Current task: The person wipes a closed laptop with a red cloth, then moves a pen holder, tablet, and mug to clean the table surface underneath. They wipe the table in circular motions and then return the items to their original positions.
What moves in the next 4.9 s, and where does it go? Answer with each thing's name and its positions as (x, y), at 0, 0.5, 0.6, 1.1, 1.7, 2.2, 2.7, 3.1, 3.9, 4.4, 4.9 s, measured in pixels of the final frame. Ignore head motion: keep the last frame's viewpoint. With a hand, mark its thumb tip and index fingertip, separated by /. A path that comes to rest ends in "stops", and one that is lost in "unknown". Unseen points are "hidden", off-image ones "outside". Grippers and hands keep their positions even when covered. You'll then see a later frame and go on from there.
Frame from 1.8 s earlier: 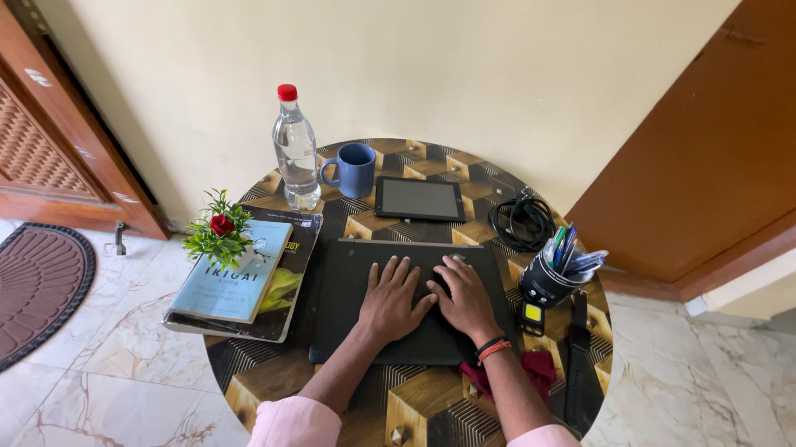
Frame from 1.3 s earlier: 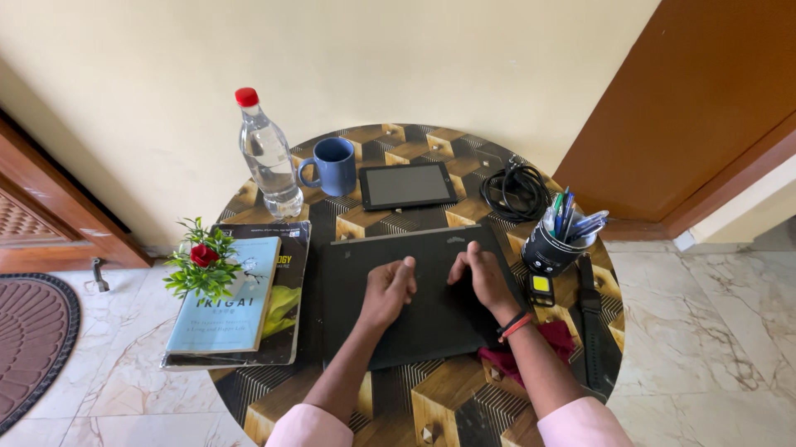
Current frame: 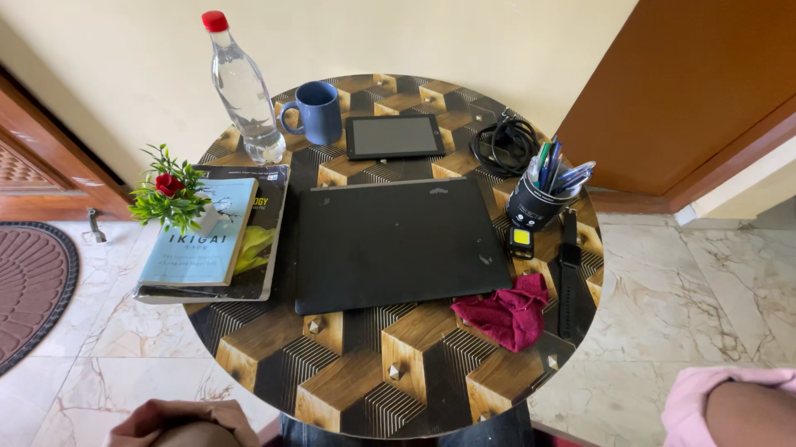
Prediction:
red cloth: (505, 312) (505, 312) (505, 312) (505, 312) (505, 312) (492, 307) (401, 235) (419, 187) (420, 205) (348, 177) (347, 298)
left hand: (407, 287)/(402, 269) (386, 271)/(380, 256) (377, 274)/(371, 255) (351, 307)/(346, 276) (355, 441)/(358, 379) (384, 257)/(367, 224) (378, 252)/(362, 220) (377, 251)/(361, 221) (348, 226)/(324, 200) (329, 220)/(309, 198) (365, 238)/(348, 209)
right hand: (434, 306)/(432, 280) (455, 293)/(465, 267) (458, 293)/(469, 267) (460, 290)/(475, 265) (653, 314)/(662, 256) (513, 312)/(505, 294) (408, 246)/(412, 219) (429, 197)/(443, 183) (440, 221)/(447, 212) (354, 195)/(365, 179) (354, 307)/(351, 290)

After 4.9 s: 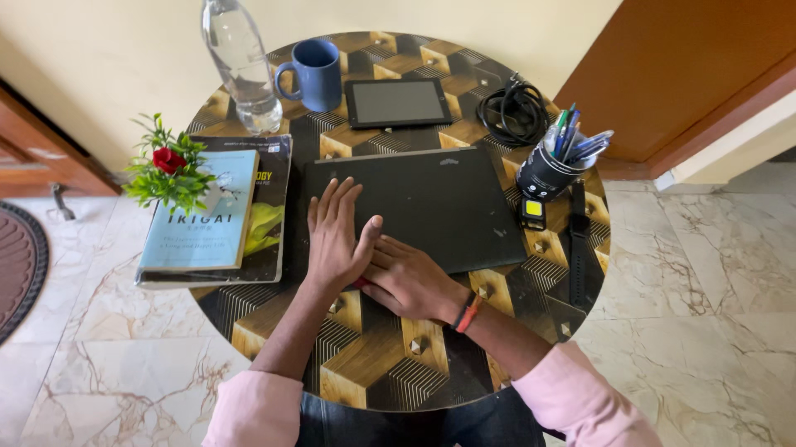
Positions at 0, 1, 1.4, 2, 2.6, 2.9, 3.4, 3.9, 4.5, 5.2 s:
red cloth: (359, 283) (460, 168) (443, 283) (449, 208) (458, 208) (468, 207) (463, 240) (454, 254) (458, 263) (443, 269)
left hand: (377, 220)/(355, 189) (381, 225)/(361, 199) (378, 225)/(359, 200) (382, 229)/(362, 202) (379, 238)/(367, 210) (380, 239)/(370, 203) (427, 224)/(424, 222) (413, 203)/(420, 215) (449, 243)/(422, 196) (426, 213)/(427, 213)
right hand: (366, 292)/(360, 274) (470, 187)/(483, 168) (458, 306)/(464, 280) (465, 227)/(478, 197) (468, 239)/(478, 196) (495, 213)/(495, 191) (510, 210)/(505, 206) (503, 212)/(494, 198) (475, 235)/(475, 201) (479, 251)/(465, 216)

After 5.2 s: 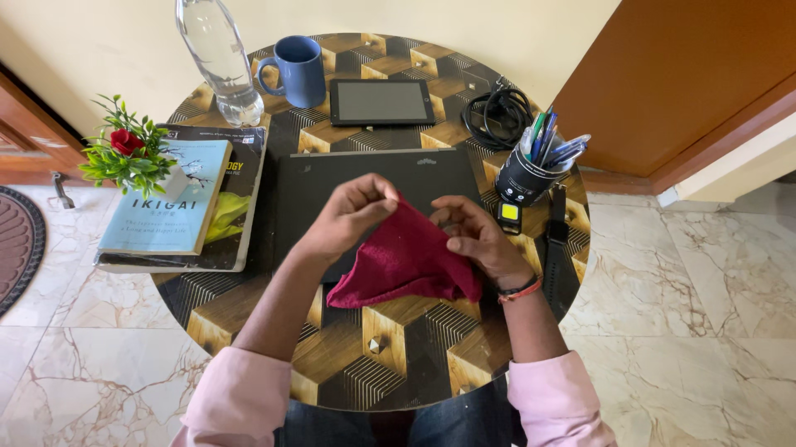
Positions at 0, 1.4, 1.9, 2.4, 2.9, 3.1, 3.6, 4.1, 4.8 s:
red cloth: (404, 258) (397, 191) (403, 213) (399, 195) (399, 197) (402, 207) (442, 176) (334, 172) (426, 227)
left hand: (393, 203)/(394, 203) (344, 236)/(347, 221) (342, 190)/(342, 180) (362, 218)/(357, 186) (335, 184)/(334, 168) (335, 184)/(334, 170) (324, 227)/(317, 206) (297, 233)/(275, 201) (285, 235)/(277, 201)
right hand: (449, 242)/(436, 206) (494, 240)/(458, 219) (454, 196)/(443, 180) (397, 222)/(400, 192) (360, 225)/(365, 185) (368, 239)/(370, 200) (397, 193)/(429, 152) (298, 188)/(303, 156) (401, 252)/(403, 215)

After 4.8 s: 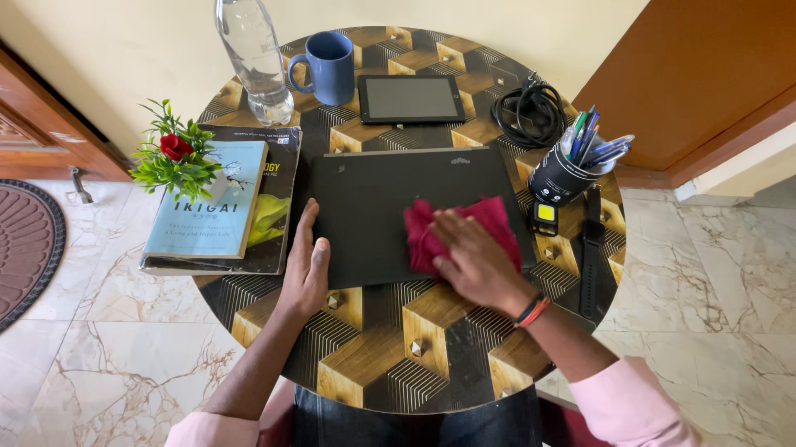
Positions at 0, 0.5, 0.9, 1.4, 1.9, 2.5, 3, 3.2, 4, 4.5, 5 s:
red cloth: (460, 236) (408, 163) (377, 262) (528, 235) (481, 187) (373, 197) (394, 292) (400, 330) (518, 313) (521, 309) (535, 328)
black laptop: (417, 214) (417, 214) (417, 214) (417, 214) (417, 214) (417, 214) (417, 214) (417, 214) (417, 214) (420, 228) (426, 294)
left hand: (323, 242)/(311, 205) (335, 249)/(313, 206) (326, 251)/(311, 206) (338, 251)/(331, 215) (353, 255)/(340, 219) (342, 256)/(320, 205) (341, 258)/(318, 212) (351, 262)/(329, 221) (399, 190)/(369, 154) (393, 194)/(349, 169) (374, 283)/(320, 266)
right hand: (435, 261)/(435, 223) (373, 171)/(387, 143) (340, 301)/(334, 263) (524, 270)/(514, 233) (451, 189)/(465, 160) (338, 217)/(344, 178) (349, 335)/(346, 297) (367, 383)/(356, 337) (481, 319)/(488, 286) (481, 315)/(489, 282) (490, 335)/(509, 293)

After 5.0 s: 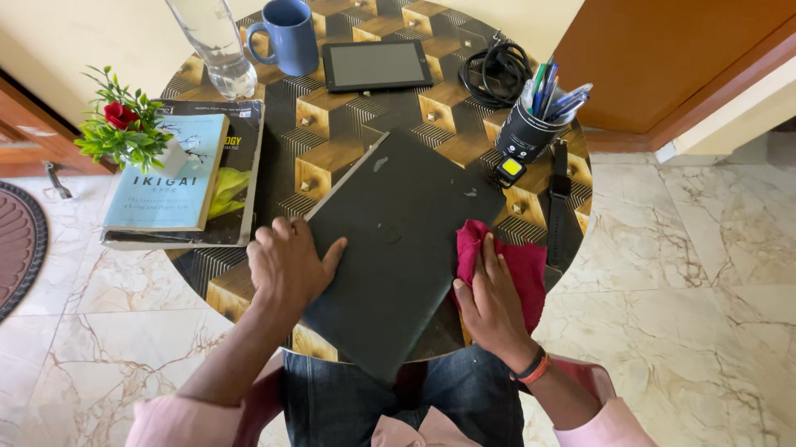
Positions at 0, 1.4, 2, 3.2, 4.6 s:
red cloth: (500, 271) (408, 137) (408, 147) (440, 141) (510, 128)
black laptop: (393, 246) (332, 180) stops
black pen holder with pens: (530, 129) (530, 129) (516, 97) (347, 190) (347, 190)
left hand: (342, 240)/(289, 228) (516, 163)/(505, 105) (512, 124)/(496, 103) (525, 192)/(535, 173) (306, 217)/(295, 173)
right hand: (458, 282)/(475, 240) (401, 160)/(406, 133) (403, 160)/(408, 144) (407, 145)/(411, 132) (465, 101)/(485, 94)

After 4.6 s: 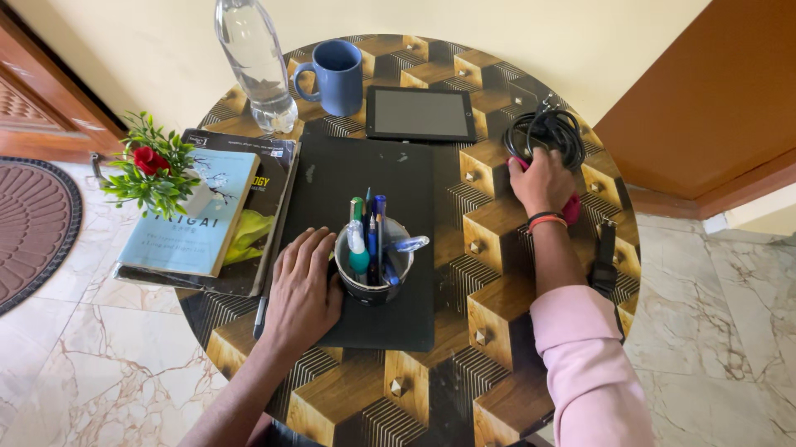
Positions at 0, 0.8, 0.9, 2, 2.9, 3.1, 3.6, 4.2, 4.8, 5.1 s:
red cloth: (557, 196) (459, 181) (421, 202) (484, 149) (519, 137) (514, 159) (529, 153) (396, 265) (451, 210) (446, 197)
coiled black cable: (544, 138) (424, 116) (368, 160) (349, 185) stops
black tablet: (420, 114) (420, 114) (420, 114) (420, 114) (443, 125) (463, 137) (509, 55) (317, 202) (277, 197) (263, 199)
left hand: (332, 279)/(329, 234) (336, 274)/(317, 227) (336, 273)/(313, 225) (339, 272)/(314, 221) (340, 271)/(324, 228) (340, 268)/(322, 227) (337, 264)/(318, 224) (282, 294)/(296, 278) (233, 227)/(268, 232) (230, 249)/(266, 245)
right hand: (512, 161)/(534, 157) (458, 148)/(459, 154) (405, 183)/(411, 178) (465, 114)/(507, 101) (437, 128)/(480, 105) (467, 129)/(493, 139) (530, 67)/(534, 93) (354, 229)/(371, 240) (456, 171)/(459, 168) (439, 140)/(440, 144)

